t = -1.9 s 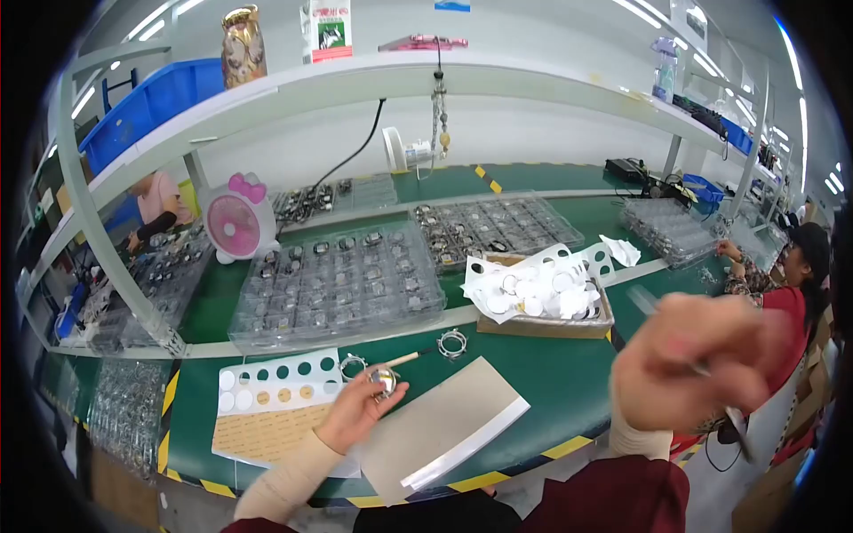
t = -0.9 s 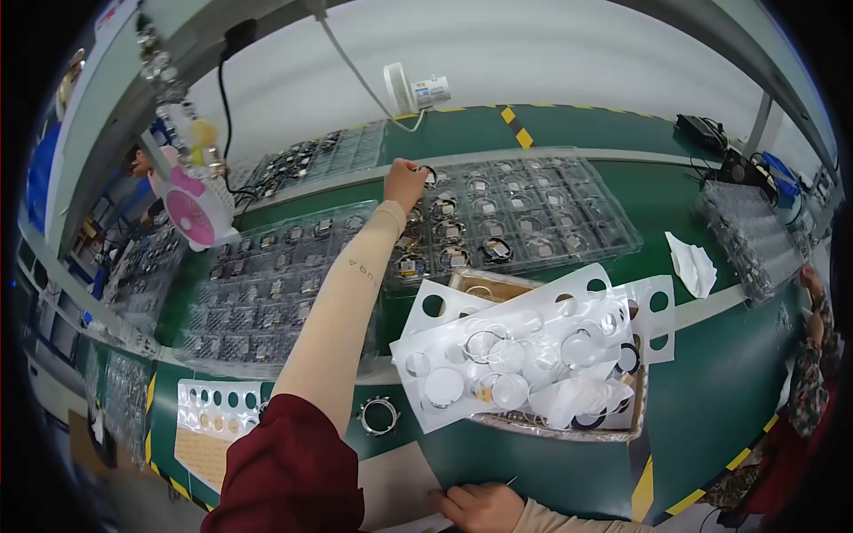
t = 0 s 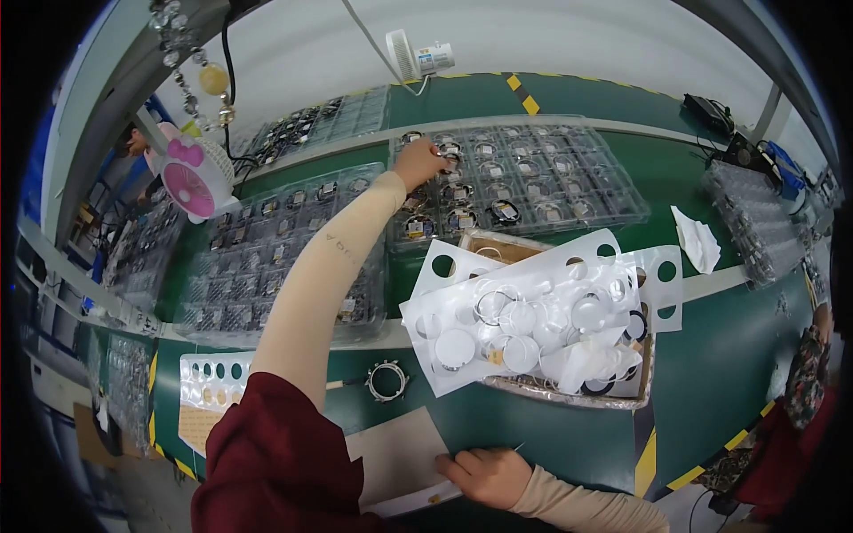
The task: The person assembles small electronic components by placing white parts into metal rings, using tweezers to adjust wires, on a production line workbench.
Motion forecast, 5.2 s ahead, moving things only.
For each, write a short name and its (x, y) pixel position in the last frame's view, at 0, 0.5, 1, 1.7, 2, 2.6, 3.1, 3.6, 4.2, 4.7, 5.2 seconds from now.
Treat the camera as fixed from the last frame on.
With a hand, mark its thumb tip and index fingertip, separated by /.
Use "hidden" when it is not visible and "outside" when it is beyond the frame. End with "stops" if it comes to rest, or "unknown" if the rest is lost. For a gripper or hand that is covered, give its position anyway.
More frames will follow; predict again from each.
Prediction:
assembled watch module in metal ring: (446, 160) (485, 380) (483, 420) (473, 408) (474, 411) (468, 403) (439, 145) (453, 149) stops
assembled watch module in metal ring: (504, 212) (504, 212) (504, 212) (504, 212) (504, 212) (504, 212) (504, 212) (504, 212) (511, 208) (434, 122) (450, 134)
metal tweezers with yellow end: (480, 474) (492, 472) (485, 471) (481, 459) (483, 456) (487, 453) (470, 463) stops
left hand: (449, 160)/(435, 161) (473, 381)/(489, 348) (469, 418)/(485, 392) (462, 405)/(475, 379) (461, 405)/(473, 380) (457, 401)/(466, 375) (437, 142)/(434, 130) (457, 153)/(446, 147) (509, 204)/(485, 195) (431, 116)/(431, 127) (431, 133)/(428, 140)
right hand: (461, 471)/(449, 462) (474, 439)/(493, 407) (468, 442)/(480, 414) (472, 432)/(475, 404) (478, 431)/(482, 400) (482, 427)/(483, 398) (438, 463)/(435, 446) (447, 462)/(437, 445) (443, 462)/(437, 445) (452, 468)/(434, 446) (453, 464)/(434, 444)

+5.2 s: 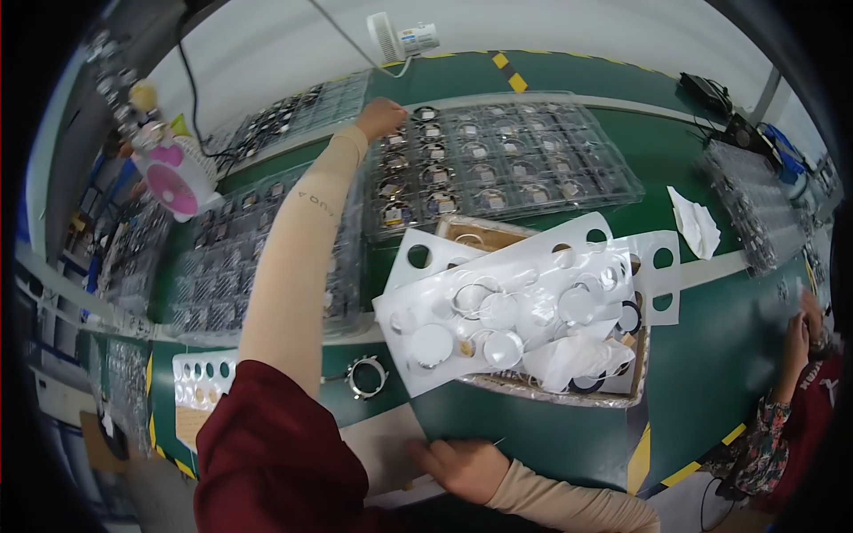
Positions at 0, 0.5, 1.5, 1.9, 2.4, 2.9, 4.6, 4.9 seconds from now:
silver metal watch ring: (257, 385) (257, 385) (257, 385) (255, 381) (243, 406) (279, 450) (255, 410) (254, 413)
metal tweezers with yellow end: (457, 462) (442, 467) (309, 457) (316, 449) (302, 474) (305, 459) (563, 258) (538, 237)
left hand: (405, 115)/(402, 122) (171, 301)/(179, 299) (250, 485)/(238, 470) (250, 388)/(246, 380) (234, 402)/(242, 392) (264, 471)/(292, 424) (227, 391)/(275, 395) (227, 391)/(271, 400)
right hand: (435, 464)/(414, 444) (435, 451)/(423, 443) (297, 415)/(272, 429) (320, 401)/(285, 428) (283, 441)/(266, 434) (279, 458)/(276, 448) (544, 279)/(564, 269) (517, 263)/(551, 274)

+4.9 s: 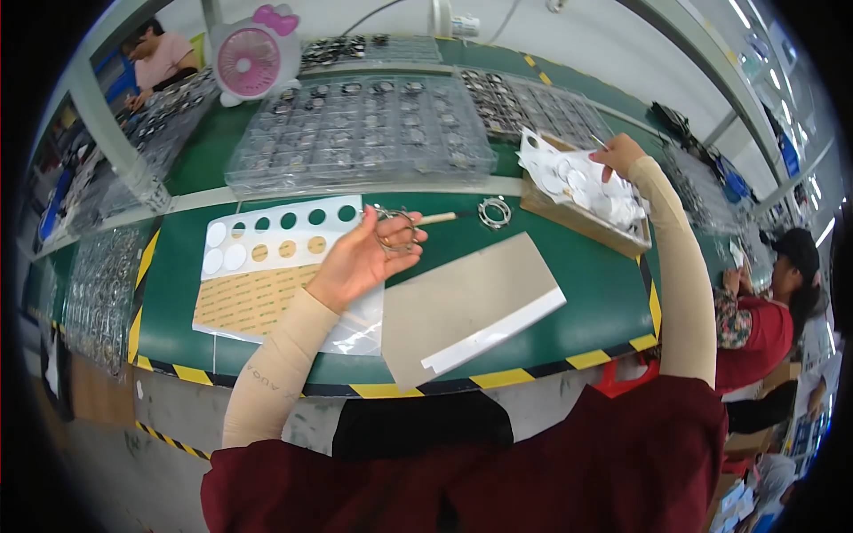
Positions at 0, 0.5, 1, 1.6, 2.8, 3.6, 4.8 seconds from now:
silver metal watch ring: (395, 231) (388, 222) (382, 229) (377, 241) (387, 265) stops
round black electronic module: (414, 87) (414, 87) (414, 87) (415, 79) (409, 235) (402, 229) (408, 233)
metal tweezers with yellow end: (601, 143) (453, 93) (422, 76) (428, 60) (469, 243) (461, 251) (457, 297)
left hand: (368, 204)/(417, 217) (360, 202)/(406, 211) (360, 209)/(403, 217) (368, 222)/(401, 226) (397, 230)/(401, 228) (393, 230)/(398, 226) (402, 231)/(412, 234)
right hand: (590, 153)/(603, 164) (452, 105)/(465, 104) (421, 83)/(426, 83) (413, 76)/(413, 71) (469, 249)/(459, 229) (462, 253)/(450, 239) (441, 286)/(420, 270)

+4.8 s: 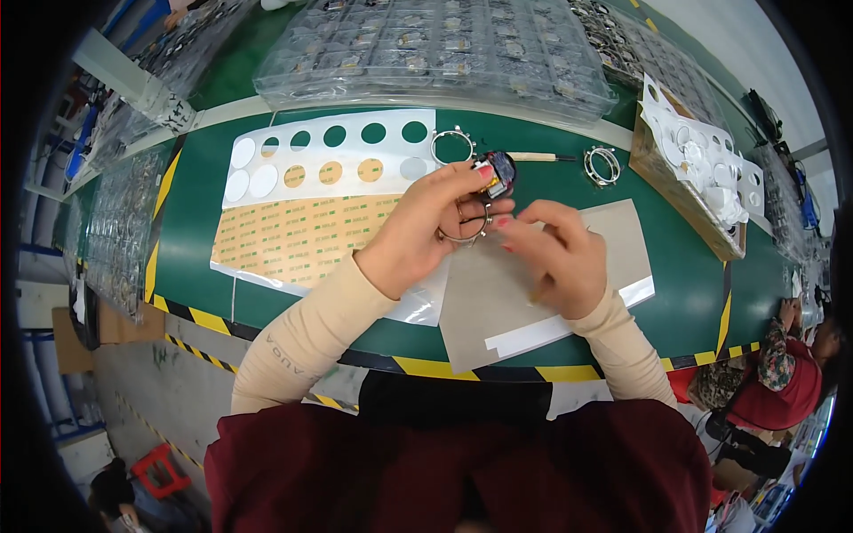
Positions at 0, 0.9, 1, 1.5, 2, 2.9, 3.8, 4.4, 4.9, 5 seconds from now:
silver metal watch ring: (464, 219) (533, 209) (539, 209) (511, 225) (509, 228) (508, 234) (507, 229) (506, 215) (528, 210) (533, 216)
round black electronic module: (494, 173) (504, 207) (504, 206) (511, 225) (509, 228) (508, 234) (507, 229) (506, 215) (528, 213) (532, 218)
metal tweezers with yellow end: (546, 273) (550, 248) (559, 237) (533, 253) (533, 254) (538, 255) (548, 256) (566, 244) (604, 217) (605, 224)
left hand: (489, 172)/(500, 176) (498, 211)/(508, 204) (500, 202)/(512, 196) (521, 222)/(526, 210) (514, 219)/(521, 215) (508, 220)/(515, 223) (512, 223)/(512, 193) (502, 185)/(527, 192) (521, 232)/(534, 194) (521, 238)/(533, 198)
right hand: (526, 250)/(507, 230) (515, 239)/(543, 164) (523, 237)/(548, 166) (507, 255)/(517, 189) (516, 256)/(517, 192) (515, 263)/(514, 203) (501, 271)/(517, 195) (517, 236)/(527, 202) (546, 219)/(544, 192) (547, 222)/(547, 199)

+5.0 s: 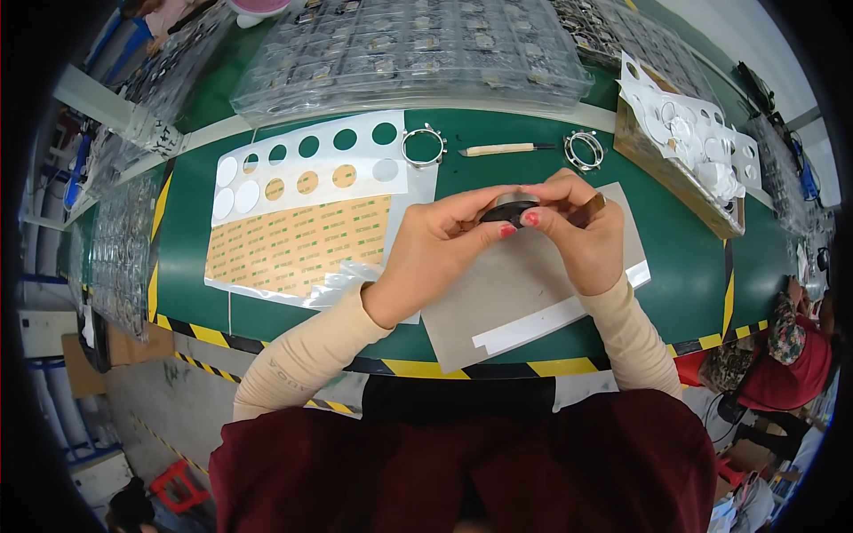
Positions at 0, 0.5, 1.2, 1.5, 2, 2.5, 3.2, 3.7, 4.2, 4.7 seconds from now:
silver metal watch ring: (510, 208) (515, 186) (473, 192) (481, 201) (485, 197) (493, 213) (474, 190) (462, 386) (457, 378) (463, 383)
round black electronic module: (510, 211) (515, 186) (473, 192) (481, 201) (485, 197) (493, 213) (474, 190) (462, 386) (457, 378) (463, 383)
metal tweezers with yellow end: (586, 211) (565, 239) (509, 192) (511, 206) (538, 187) (524, 194) (575, 233) (572, 295) (544, 308) (546, 305)
left hand: (501, 232)/(510, 190) (487, 196)/(492, 152) (469, 195)/(472, 162) (480, 203)/(473, 171) (476, 197)/(472, 169) (490, 210)/(488, 173) (476, 192)/(484, 168) (448, 384)/(450, 375) (439, 381)/(455, 365) (454, 386)/(457, 369)
right hand: (526, 214)/(523, 189) (529, 217)/(529, 195) (517, 210)/(512, 179) (520, 215)/(512, 191) (510, 202)/(507, 174) (519, 206)/(507, 171) (566, 177)/(547, 168) (575, 273)/(556, 287) (549, 295)/(539, 296) (547, 291)/(534, 288)

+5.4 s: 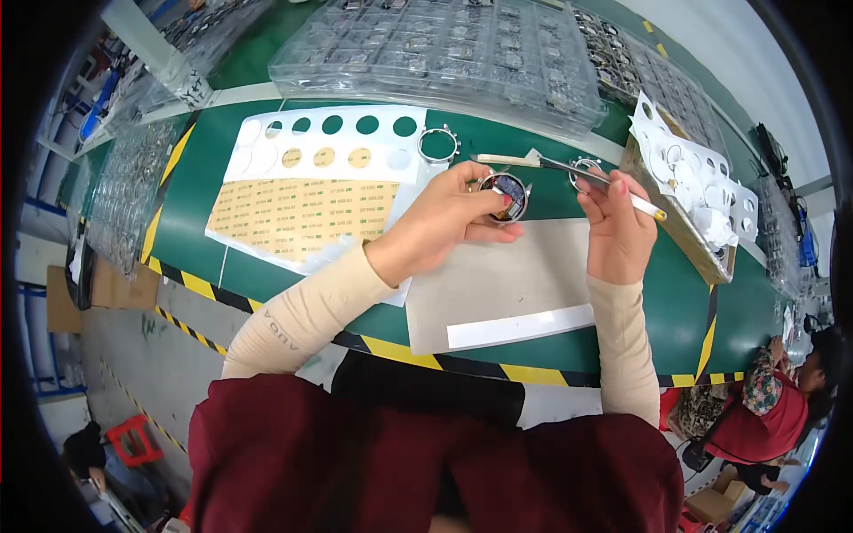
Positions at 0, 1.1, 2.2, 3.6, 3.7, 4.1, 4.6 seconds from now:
silver metal watch ring: (503, 197) (491, 185) (486, 195) (482, 200) stops
round black electronic module: (503, 197) (491, 185) (486, 195) (482, 200) stops
metal tweezers with yellow end: (600, 184) (588, 196) (571, 215) (560, 229) stops
left hand: (503, 197)/(504, 187) (488, 172)/(496, 168) (486, 183)/(496, 170) (479, 181)/(491, 174) (477, 181)/(488, 175) (486, 184)/(491, 184) (483, 179)/(489, 179)
right hand: (622, 184)/(610, 169) (603, 201)/(598, 180) (577, 217)/(572, 198) (542, 236)/(552, 212) (545, 236)/(552, 213) (544, 231)/(540, 213) (549, 230)/(546, 211)

